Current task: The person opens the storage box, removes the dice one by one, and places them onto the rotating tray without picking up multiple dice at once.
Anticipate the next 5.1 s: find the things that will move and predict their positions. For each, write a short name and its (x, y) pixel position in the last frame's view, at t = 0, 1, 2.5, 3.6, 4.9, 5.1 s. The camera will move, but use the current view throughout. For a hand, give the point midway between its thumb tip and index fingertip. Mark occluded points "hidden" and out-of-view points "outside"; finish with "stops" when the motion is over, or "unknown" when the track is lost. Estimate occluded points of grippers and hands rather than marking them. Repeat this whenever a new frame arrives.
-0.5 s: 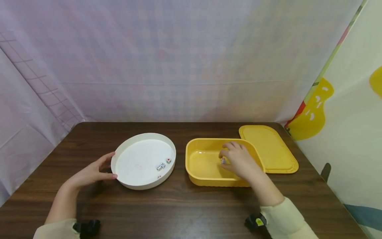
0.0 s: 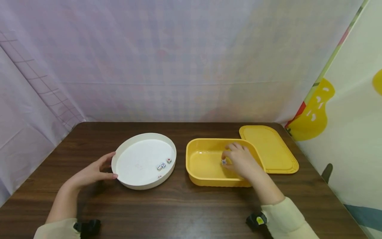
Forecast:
small white die: hidden hidden (226, 166) (214, 161) (185, 160) (180, 162)
right hand: (227, 162) (228, 164) (230, 166) (218, 161) (190, 161) (187, 162)

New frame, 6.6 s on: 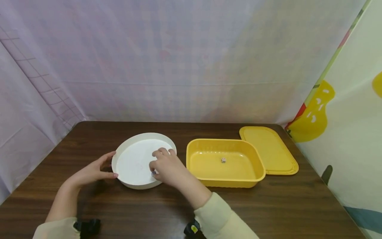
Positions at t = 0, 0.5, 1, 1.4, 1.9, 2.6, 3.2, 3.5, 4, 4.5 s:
right hand: (160, 172) (159, 173) (159, 172) (159, 172) (162, 171) (172, 167) (181, 165) (186, 164) (196, 162) (205, 161)

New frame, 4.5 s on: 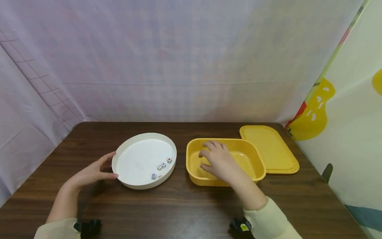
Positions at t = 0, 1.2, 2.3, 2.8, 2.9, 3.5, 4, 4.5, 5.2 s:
small white die: hidden hidden (224, 160) (225, 161) (225, 161) (224, 161) (222, 161) (219, 161) (212, 160)
right hand: (205, 160) (222, 157) (228, 160) (229, 161) (229, 161) (228, 162) (226, 160) (223, 159) (216, 158)

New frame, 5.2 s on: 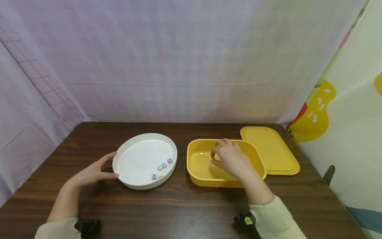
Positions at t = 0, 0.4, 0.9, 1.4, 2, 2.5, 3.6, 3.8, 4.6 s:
small white die: (213, 161) (205, 158) (194, 158) (183, 159) (169, 163) (160, 167) (152, 169) (151, 172) (151, 172)
right hand: (216, 159) (209, 158) (199, 157) (189, 160) (175, 161) (166, 165) (159, 166) (159, 166) unknown

